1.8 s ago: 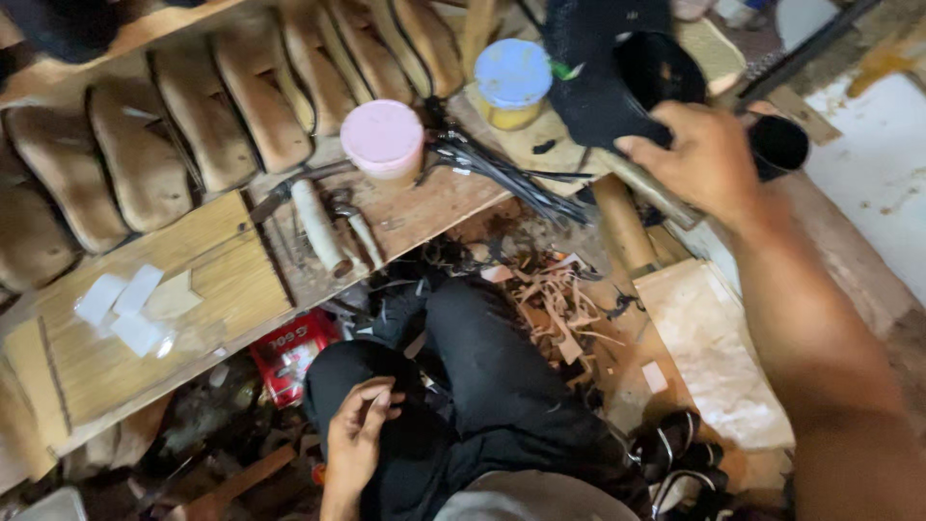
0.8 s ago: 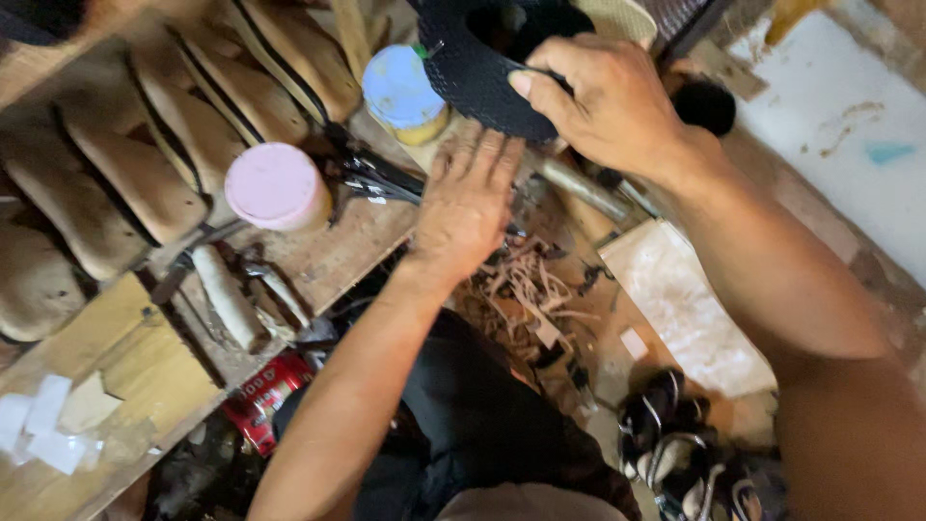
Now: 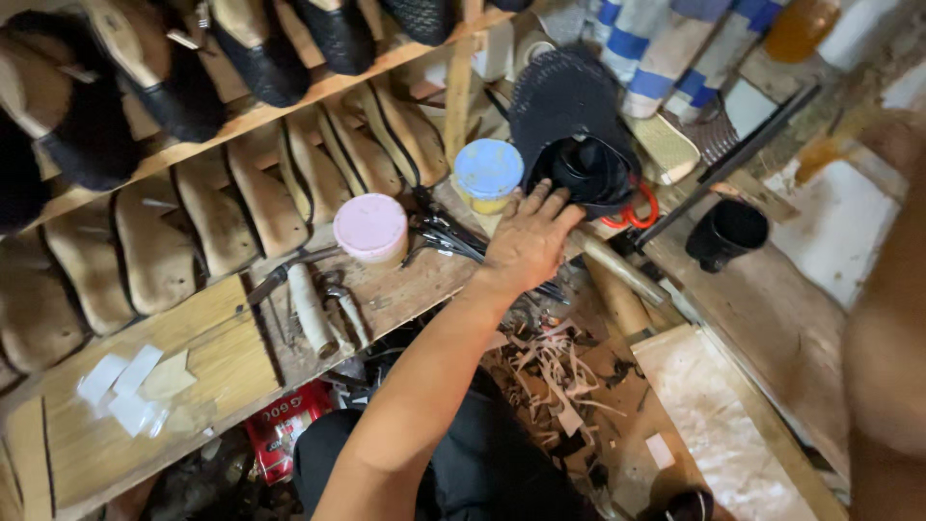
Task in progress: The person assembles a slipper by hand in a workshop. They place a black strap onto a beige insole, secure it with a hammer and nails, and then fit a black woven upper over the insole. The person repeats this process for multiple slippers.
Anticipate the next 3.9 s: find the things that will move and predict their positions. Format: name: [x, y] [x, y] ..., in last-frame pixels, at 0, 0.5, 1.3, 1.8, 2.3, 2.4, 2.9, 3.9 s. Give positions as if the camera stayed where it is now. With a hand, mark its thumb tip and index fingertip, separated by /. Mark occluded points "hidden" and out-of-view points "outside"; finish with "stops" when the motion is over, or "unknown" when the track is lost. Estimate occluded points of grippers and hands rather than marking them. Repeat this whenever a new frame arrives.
black woven shoe upper: [511, 254] [444, 369] outside [399, 482] [374, 461] [376, 462] [409, 496] [387, 468]
wooden shoe last with beige insole: [409, 137] [409, 137] [409, 137] [409, 137] [409, 137] [409, 137] [409, 137] [386, 113]
small green tag: [477, 243] [428, 374] outside [487, 394] hidden hidden hidden hidden
left hand: [558, 250]/[579, 211] [427, 425]/[464, 392] outside [397, 517]/[400, 494] [318, 518]/[315, 481] outside/[294, 484] outside/[331, 507] [335, 499]/[322, 487]
right hand: [853, 62]/[863, 57] [523, 428]/[524, 404] outside [483, 406]/[474, 387] [466, 467]/[461, 449] [470, 467]/[465, 456] [400, 283]/[398, 260] [368, 98]/[373, 101]

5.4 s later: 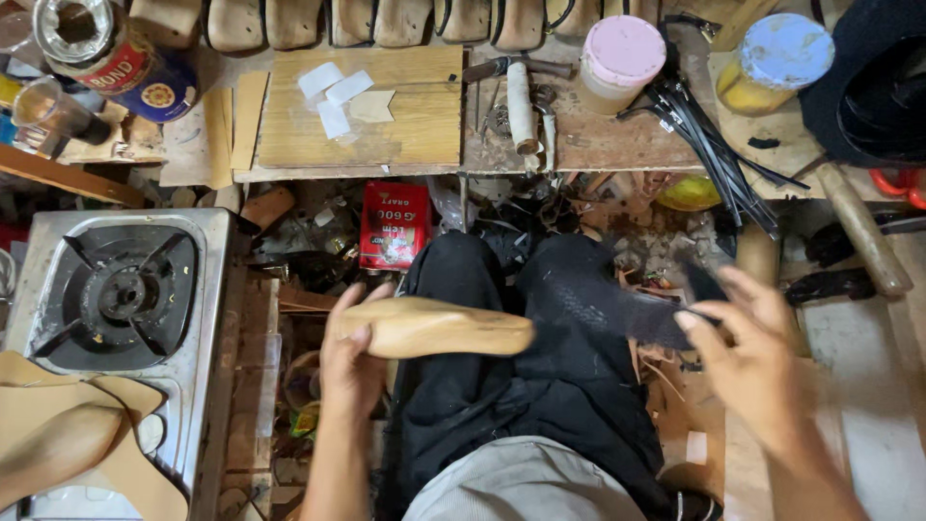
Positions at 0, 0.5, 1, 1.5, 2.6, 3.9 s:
black woven shoe upper: [622, 307] [502, 312] [498, 300] [489, 300] [489, 300] [499, 310]
wooden shoe last with beige insole: [434, 329] [503, 324] [522, 308] [507, 312] stops
small translucent white piece: hidden hidden hidden [339, 143] [321, 123] [596, 364]
left hand: [365, 329]/[361, 285] [436, 316]/[431, 287] [444, 303]/[439, 287] [360, 164]/[342, 140] [303, 105]/[324, 108] [455, 298]/[442, 305]
right hand: [680, 326]/[688, 311] [610, 357]/[611, 337] [588, 344]/[587, 324] [577, 352]/[589, 300] [606, 333]/[615, 305] [619, 369]/[619, 357]

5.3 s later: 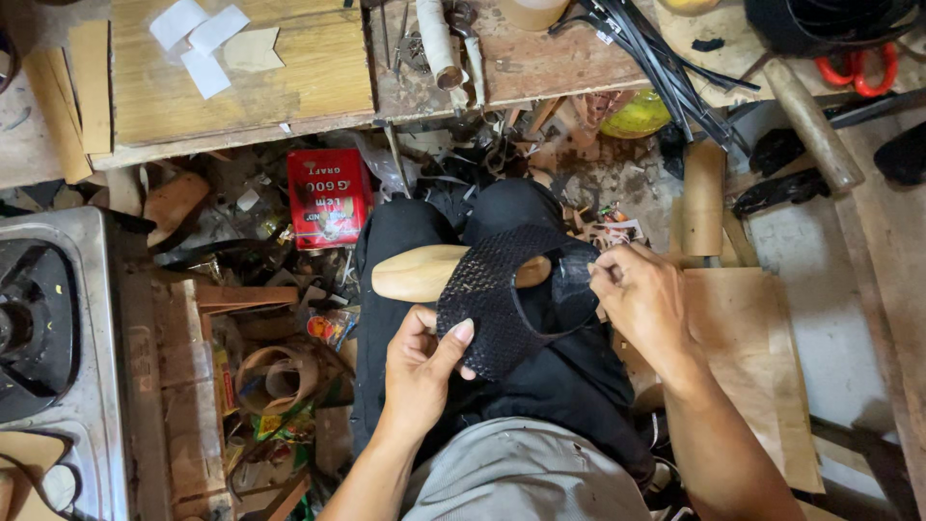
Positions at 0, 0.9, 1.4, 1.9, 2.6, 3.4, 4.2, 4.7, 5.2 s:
black woven shoe upper: [503, 297] [431, 277] [435, 273] [433, 275] [435, 278] [454, 289] [471, 298] [478, 304] [473, 284]
wooden shoe last with beige insole: [451, 272] [451, 272] [454, 263] [456, 264] [453, 271] [482, 296] [492, 314] [500, 325] [511, 281]
left hand: [465, 326]/[457, 331] [362, 287]/[358, 298] [363, 277]/[361, 289] [364, 279]/[358, 290] [372, 275]/[359, 289] [353, 319]/[344, 329] [364, 330]/[355, 338] [366, 331]/[360, 337] [393, 308]/[384, 322]
right hand: [593, 268]/[600, 266] [554, 270]/[551, 244] [532, 274]/[538, 251] [535, 274]/[539, 252] [542, 279]/[542, 256] [567, 312]/[553, 277] [585, 306]/[572, 272] [592, 308]/[580, 284] [626, 269]/[631, 246]

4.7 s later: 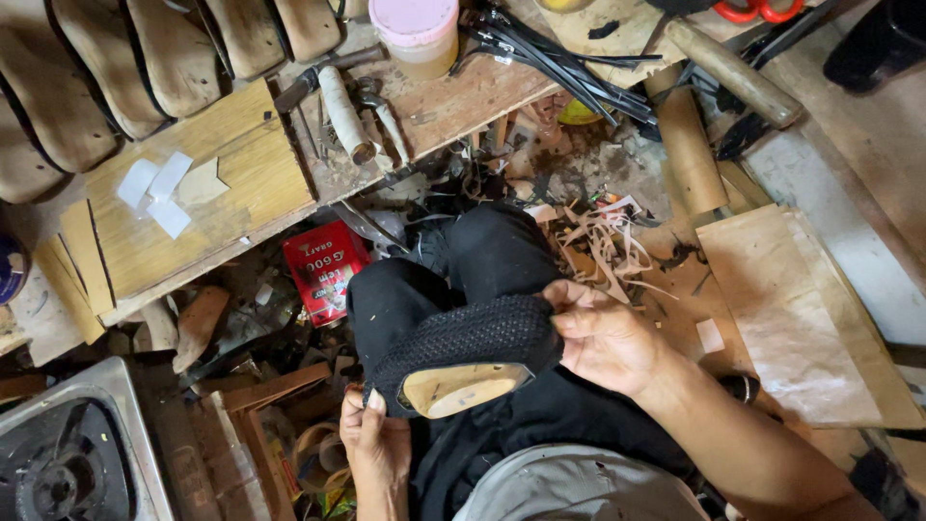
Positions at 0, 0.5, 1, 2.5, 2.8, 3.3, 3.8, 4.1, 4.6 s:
black woven shoe upper: [463, 344] [461, 323] [466, 323] [397, 357] [405, 369] [434, 396] [442, 388] [437, 381] [436, 365]
wooden shoe last with beige insole: [463, 373] [482, 317] [494, 300] [398, 355] [404, 367] [429, 396] [437, 390] [432, 385] [432, 370]
left hand: [375, 397]/[371, 404] [393, 368]/[388, 384] [430, 361]/[430, 379] [322, 340]/[332, 326] [334, 349]/[343, 335] [374, 360]/[380, 345] [385, 357]/[380, 337] [390, 345]/[386, 329] [397, 321]/[396, 304]
right hand: [568, 320]/[551, 298] [597, 266]/[597, 241] [465, 378]/[453, 349] [494, 355]/[488, 350] [502, 375]/[498, 383] [524, 433]/[515, 430] [532, 422]/[533, 429] [520, 384]/[515, 368] [391, 137]/[376, 98]

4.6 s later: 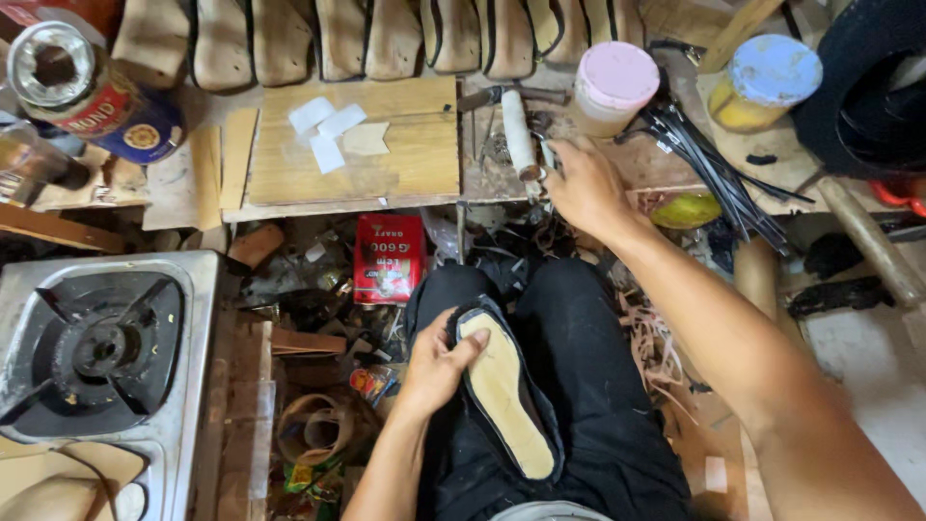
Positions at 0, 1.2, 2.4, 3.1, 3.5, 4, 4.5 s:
black woven shoe upper: [503, 391] [534, 405] [538, 433] [542, 430] [517, 412] [507, 372] [495, 357]
wooden shoe last with beige insole: [503, 394] [533, 417] [538, 438] [539, 433] [517, 415] [501, 376] [501, 359]
pincers with white-wrapped handles: [548, 153] [570, 375] [580, 415] outside [610, 500] hidden hidden
left hand: [484, 336]/[486, 320] [529, 359]/[525, 324] [527, 356]/[524, 351] [518, 395]/[519, 344] [493, 362]/[486, 321] [428, 357]/[405, 300] [447, 356]/[451, 332]
right hand: [547, 178]/[549, 142] [575, 381]/[566, 385] [576, 421]/[591, 431] [635, 440]/[621, 409] [616, 506]/[622, 491] [608, 397]/[556, 388] [540, 425]/[564, 370]

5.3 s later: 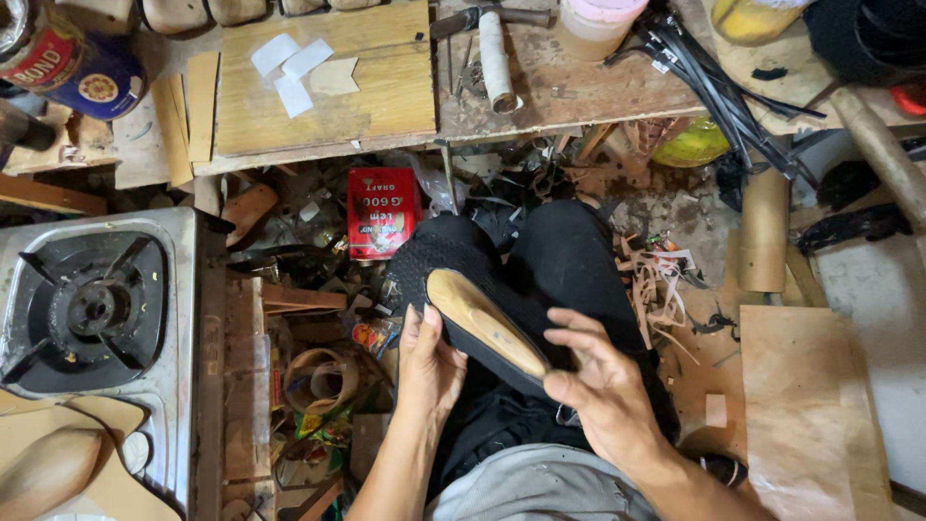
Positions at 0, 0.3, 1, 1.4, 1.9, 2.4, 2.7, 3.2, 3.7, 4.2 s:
black woven shoe upper: [466, 311] [494, 379] [527, 381] [526, 385] [536, 407] [503, 367] [510, 256] [521, 277] [513, 283] [514, 293]
wooden shoe last with beige insole: [477, 318] [509, 415] [532, 433] [533, 436] [536, 444] [520, 389] [510, 256] [521, 277] [513, 283] [514, 293]
pincers with white-wrapped handles: hidden hidden [616, 444] [616, 444] [616, 444] [616, 444] [585, 418] [615, 376] [622, 361] [615, 298]
left hand: [429, 309]/[434, 284] [461, 384]/[464, 331] [484, 393]/[494, 358] [474, 375]/[468, 378] [488, 384]/[566, 380] [465, 346]/[507, 316] [549, 292]/[521, 248] [565, 302]/[548, 261] [556, 308]/[536, 266] [554, 323]/[519, 285]
right hand: [554, 389]/[548, 343] [578, 509]/[561, 413] [590, 372]/[589, 359] [589, 369]/[585, 360] [594, 393]/[566, 383] [579, 376]/[575, 369] [592, 438]/[594, 400] [627, 400]/[619, 368] [621, 357]/[608, 346] [582, 281]/[605, 262]

